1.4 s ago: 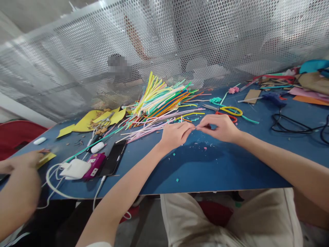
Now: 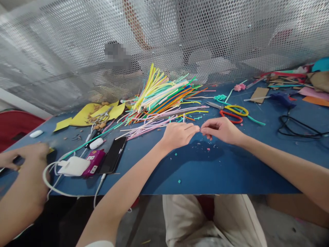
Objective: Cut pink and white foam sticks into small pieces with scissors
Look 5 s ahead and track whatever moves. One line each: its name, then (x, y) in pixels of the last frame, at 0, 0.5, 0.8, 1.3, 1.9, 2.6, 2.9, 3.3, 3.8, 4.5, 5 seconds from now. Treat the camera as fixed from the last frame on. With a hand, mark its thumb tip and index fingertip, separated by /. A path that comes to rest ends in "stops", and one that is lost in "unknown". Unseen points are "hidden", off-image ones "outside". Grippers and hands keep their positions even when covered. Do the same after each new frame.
long pink pipe cleaner: (200, 130) (201, 130) (200, 129) (200, 127) (200, 124) (201, 125) (200, 125) (201, 127) (201, 125) (198, 123) (200, 125)
left hand: (196, 132)/(197, 130) (197, 132)/(198, 131) (197, 132)/(196, 131) (197, 131)/(194, 129) (194, 128)/(195, 127) (194, 128)/(193, 128) (194, 128)/(193, 128) (194, 128)/(193, 128) (196, 129)/(194, 128) (193, 126)/(192, 124) (194, 129)/(196, 126)
right hand: (202, 132)/(202, 134) (206, 134)/(201, 133) (207, 133)/(201, 131) (208, 129)/(200, 128) (210, 126)/(206, 125) (217, 127)/(206, 123) (213, 126)/(207, 125) (211, 128)/(210, 129) (211, 123)/(212, 125) (208, 124)/(206, 124) (211, 122)/(208, 123)

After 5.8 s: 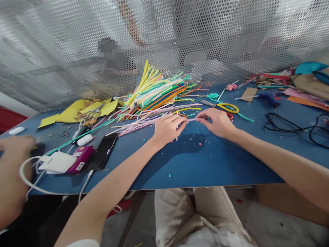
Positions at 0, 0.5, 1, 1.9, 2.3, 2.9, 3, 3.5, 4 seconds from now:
long pink pipe cleaner: (191, 119) (191, 120) (190, 117) (191, 118) (191, 119) (190, 120) (190, 120) (189, 116) (190, 112)
left hand: (186, 123)/(186, 122) (187, 122)/(185, 122) (185, 120)/(183, 119) (184, 121)/(184, 118) (185, 122)/(185, 121) (185, 122)/(183, 123) (185, 122)/(183, 123) (180, 118)/(180, 118) (177, 116)/(176, 117)
right hand: (198, 120)/(197, 119) (198, 121)/(200, 122) (200, 117)/(199, 117) (200, 118)/(199, 119) (199, 118)/(199, 121) (199, 119)/(200, 123) (198, 120)/(200, 123) (201, 117)/(200, 118) (207, 111)/(205, 105)

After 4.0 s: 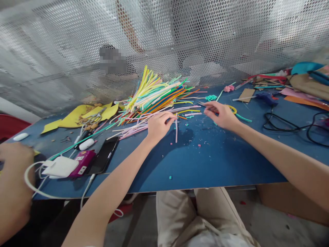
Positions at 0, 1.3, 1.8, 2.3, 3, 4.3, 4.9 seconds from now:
long pink pipe cleaner: (188, 115) (191, 124) (191, 124) (190, 126) (185, 112) (187, 118) (183, 109)
left hand: (176, 119)/(175, 119) (187, 127)/(186, 125) (187, 126)/(185, 125) (191, 128)/(188, 126) (176, 118)/(174, 118) (178, 121)/(176, 122) (159, 112)/(160, 111)
right hand: (206, 113)/(203, 107) (195, 128)/(192, 124) (197, 126)/(195, 125) (196, 127)/(191, 127) (204, 117)/(202, 115) (202, 117)/(201, 117) (211, 106)/(208, 106)

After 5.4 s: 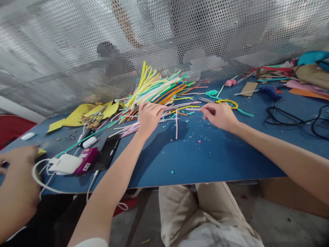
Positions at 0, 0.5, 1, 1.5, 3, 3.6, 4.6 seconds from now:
short pink pipe cleaner: (176, 124) (176, 124) (178, 124) (174, 116) (177, 85) (189, 85) (205, 96)
red and yellow scissors: (216, 103) (216, 103) (216, 103) (216, 103) (215, 95) (201, 119) (198, 123)
left hand: (166, 110)/(167, 110) (169, 112)/(170, 111) (182, 128)/(174, 132) (174, 117)/(172, 123) (179, 113)/(181, 117) (178, 115)/(179, 121) (183, 118)/(185, 122)
right hand: (203, 111)/(201, 114) (201, 113)/(199, 115) (201, 115)/(199, 117) (221, 94)/(218, 97) (211, 105)/(219, 108) (199, 132)/(208, 126) (196, 134)/(206, 129)

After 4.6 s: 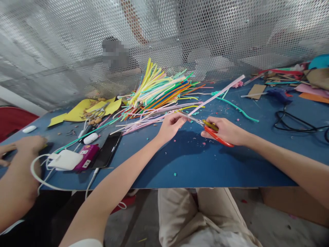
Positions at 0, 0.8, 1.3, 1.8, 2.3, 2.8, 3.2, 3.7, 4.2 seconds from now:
short pink pipe cleaner: (214, 97) (195, 88) (199, 93) (206, 96) (201, 96) (201, 94) (195, 110) (198, 111) (204, 106)
red and yellow scissors: (204, 124) (204, 125) (203, 125) (203, 125) (203, 124) (203, 124) (202, 124) (216, 104) (217, 101)
left hand: (188, 118)/(190, 123) (190, 121)/(193, 125) (189, 120)/(189, 128) (190, 121)/(187, 130) (188, 117)/(191, 122) (188, 118)/(191, 122) (188, 116)/(189, 121) (189, 115)/(189, 117) (204, 115)/(204, 116)
right hand: (201, 136)/(211, 131) (200, 137)/(208, 132) (201, 138)/(208, 132) (202, 140)/(207, 134) (200, 136)/(210, 131) (207, 135)/(210, 131) (205, 136)/(209, 132) (207, 117)/(213, 118) (209, 112)/(216, 114)

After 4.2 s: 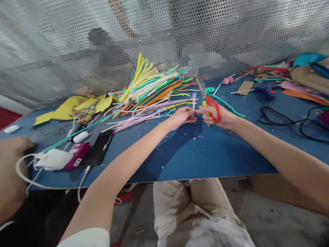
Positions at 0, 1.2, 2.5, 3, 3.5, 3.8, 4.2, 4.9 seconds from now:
short pink pipe cleaner: (194, 104) (196, 108) (197, 108) (196, 108) (196, 107) (186, 102) (163, 86) (187, 96)
red and yellow scissors: (205, 98) (202, 105) (201, 105) (201, 107) (200, 107) (199, 106) (201, 108) (196, 119)
left hand: (195, 112)/(194, 113) (189, 120)/(187, 123) (191, 126)/(192, 129) (189, 121)/(193, 128) (194, 127)/(194, 129) (190, 123)/(192, 126) (176, 111)/(179, 110) (180, 119)/(183, 120)
right hand: (198, 109)/(204, 111) (193, 115)/(196, 113) (193, 118)/(199, 114) (192, 118)/(198, 114) (192, 118)/(197, 114) (192, 120)/(196, 114) (198, 125)/(202, 117) (199, 136)/(198, 128)

